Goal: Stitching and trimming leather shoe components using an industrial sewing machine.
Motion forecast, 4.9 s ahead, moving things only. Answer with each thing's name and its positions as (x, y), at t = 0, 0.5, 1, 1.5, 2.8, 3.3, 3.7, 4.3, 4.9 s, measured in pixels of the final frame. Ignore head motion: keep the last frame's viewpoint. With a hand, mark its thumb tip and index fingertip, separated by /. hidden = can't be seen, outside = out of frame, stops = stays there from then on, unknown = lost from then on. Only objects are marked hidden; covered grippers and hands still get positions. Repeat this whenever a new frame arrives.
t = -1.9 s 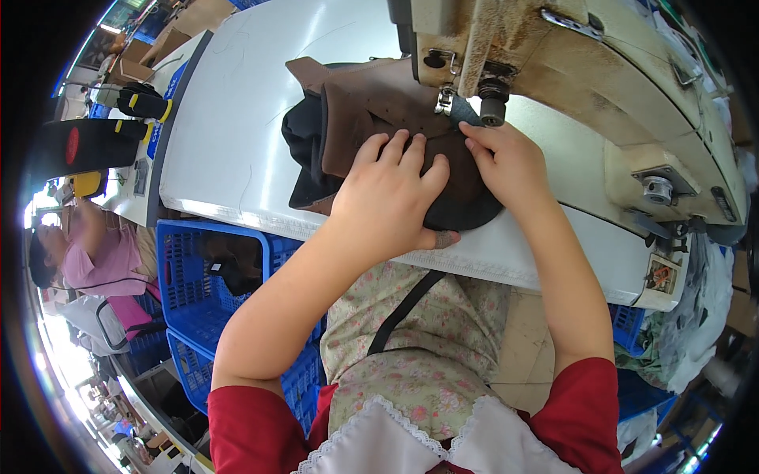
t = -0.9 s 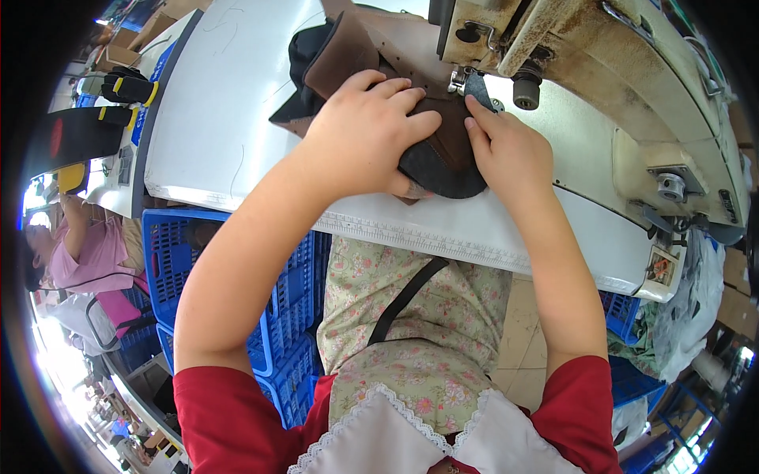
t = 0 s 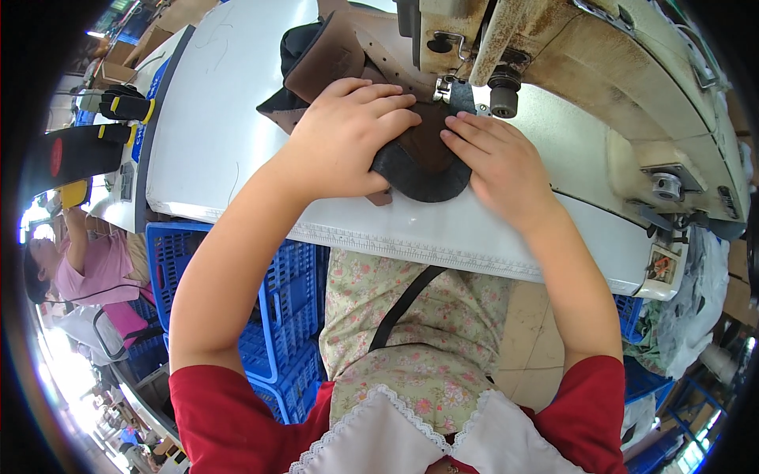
brown leather shoe upper: (374, 89) (371, 93) (372, 84) (373, 76) (376, 69) (376, 68) (377, 70) (370, 79) (369, 87)
gray sewing machine handwheel: (726, 230) (726, 230) (726, 230) (726, 230) (726, 230) (726, 230) (726, 230) (725, 211) (740, 231)
left hand: (375, 184)/(414, 116) (367, 180)/(409, 117) (360, 151)/(400, 110) (358, 144)/(401, 100) (362, 132)/(396, 98) (358, 127)/(395, 99) (364, 129)/(402, 97) (361, 130)/(393, 102) (352, 135)/(388, 96)
right hand: (471, 165)/(446, 135) (470, 168)/(447, 140) (465, 166)/(444, 135) (459, 160)/(443, 128) (452, 160)/(441, 126) unknown

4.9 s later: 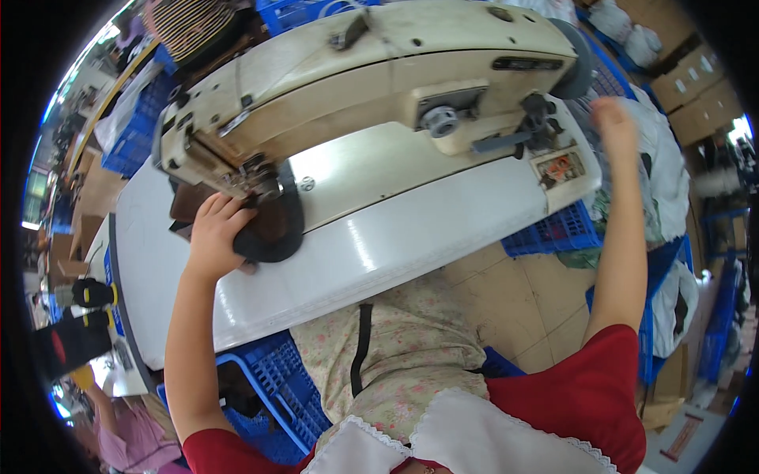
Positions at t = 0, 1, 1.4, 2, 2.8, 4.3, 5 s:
brown leather shoe upper: (237, 213) (231, 218) (222, 215) (200, 262) (200, 268) (178, 268) (176, 270)
thread snips: hidden (296, 247) (236, 216) (275, 235) (253, 246) (241, 248) (221, 222)
left hand: (247, 251)/(251, 212) (277, 236)/(270, 218) (281, 224)/(273, 215) (225, 304)/(222, 284) (229, 305)/(227, 287) (193, 299)/(192, 285) (196, 307)/(195, 289)
right hand: (597, 107)/(592, 104) (266, 271)/(255, 212) (205, 217)/(232, 148) (273, 254)/(274, 232) (252, 251)/(260, 240) (247, 251)/(250, 242) (221, 231)/(229, 221)

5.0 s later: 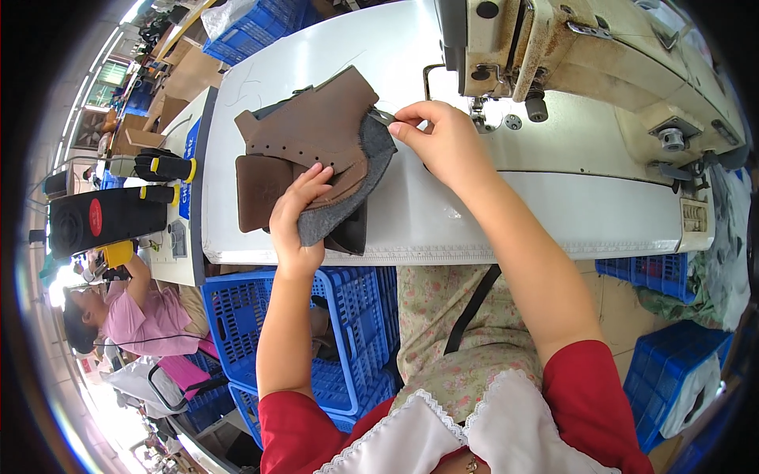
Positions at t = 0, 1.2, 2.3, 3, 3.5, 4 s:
brown leather shoe upper: (311, 154) (309, 155) (321, 175) (327, 185) (338, 202) (347, 188)
left hand: (326, 207)/(325, 185) (329, 206)/(324, 188) (354, 219)/(352, 173) (250, 270)/(251, 251) (255, 257)/(288, 230) (282, 236)/(291, 221)
right hand: (391, 128)/(399, 122) (402, 122)/(408, 109) (663, 217)/(661, 201) (379, 193)/(381, 183) (389, 219)/(372, 182) (413, 172)/(412, 151)

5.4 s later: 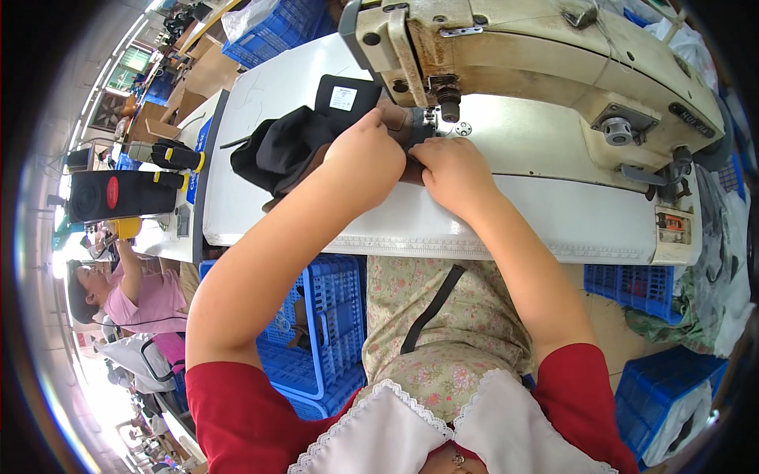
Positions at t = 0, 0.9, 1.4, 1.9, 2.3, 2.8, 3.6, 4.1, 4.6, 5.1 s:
brown leather shoe upper: (326, 136) (333, 126) (332, 112) (336, 113) (329, 102) (318, 112) (316, 118) (321, 125) (330, 132) (331, 130)
left hand: (370, 176)/(366, 173) (378, 165)/(388, 144) (362, 148)/(405, 122) (363, 155)/(380, 137) (368, 133)/(391, 116) (338, 157)/(361, 138) (352, 160)/(378, 132) (367, 165)/(374, 154) (380, 172)/(391, 154) (371, 166)/(386, 143)
right hand: (426, 167)/(417, 155) (410, 183)/(408, 154) (416, 159)/(419, 141) (410, 168)/(406, 148) (407, 158)/(400, 132) (405, 169)/(402, 156) (401, 140)/(385, 145) (434, 172)/(428, 161) (414, 183)/(401, 155) (413, 171)/(406, 149)

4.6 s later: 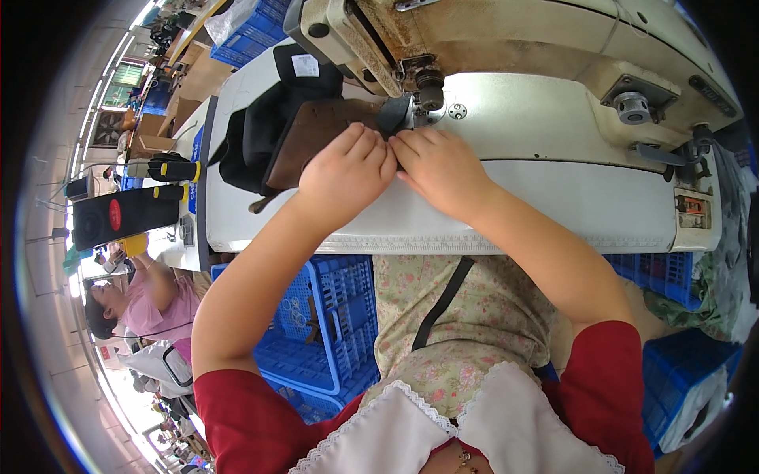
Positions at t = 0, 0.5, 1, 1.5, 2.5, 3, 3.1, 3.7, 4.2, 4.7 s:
brown leather shoe upper: (314, 130) (314, 128) (335, 144) (348, 134) (372, 161) (371, 151) stops
left hand: (372, 167)/(381, 147) (361, 162)/(375, 136) (386, 175)/(395, 151) (392, 173)/(406, 149) (408, 204)/(419, 189) (406, 197)/(419, 180) (406, 196)/(415, 179) (407, 197)/(419, 180) stops
right hand: (411, 175)/(394, 145) (408, 162)/(398, 139) (429, 170)/(412, 147) (425, 160)/(427, 129) (452, 162)/(436, 141) (455, 155)/(432, 131) stops

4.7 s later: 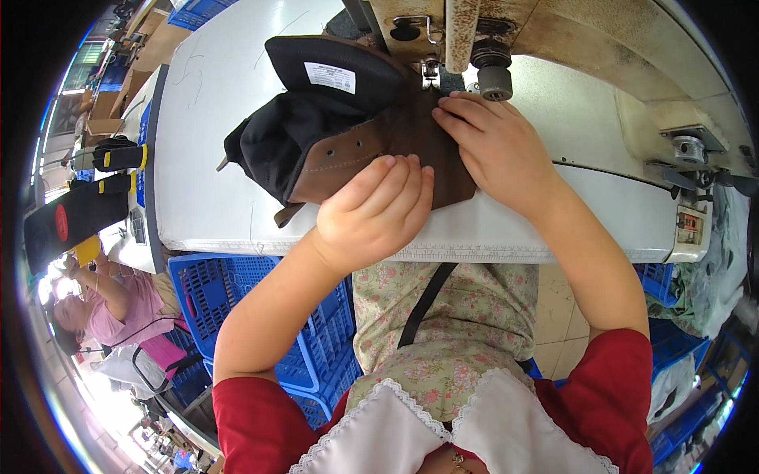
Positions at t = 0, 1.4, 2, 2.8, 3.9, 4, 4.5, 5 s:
brown leather shoe upper: (358, 130) (354, 136) (355, 120) (344, 97) (339, 76) (340, 76) (332, 65) (343, 68)
left hand: (405, 198)/(424, 173) (398, 203)/(420, 163) (403, 188)/(423, 151) (400, 159)/(421, 125) (382, 136)/(420, 112) (380, 133)/(421, 114) (371, 120)/(412, 106) (407, 127)/(426, 103)
right hand: (461, 141)/(443, 113) (466, 131)/(453, 120) (470, 119)/(457, 108) (463, 104)/(459, 91) (484, 96)/(451, 83) stops

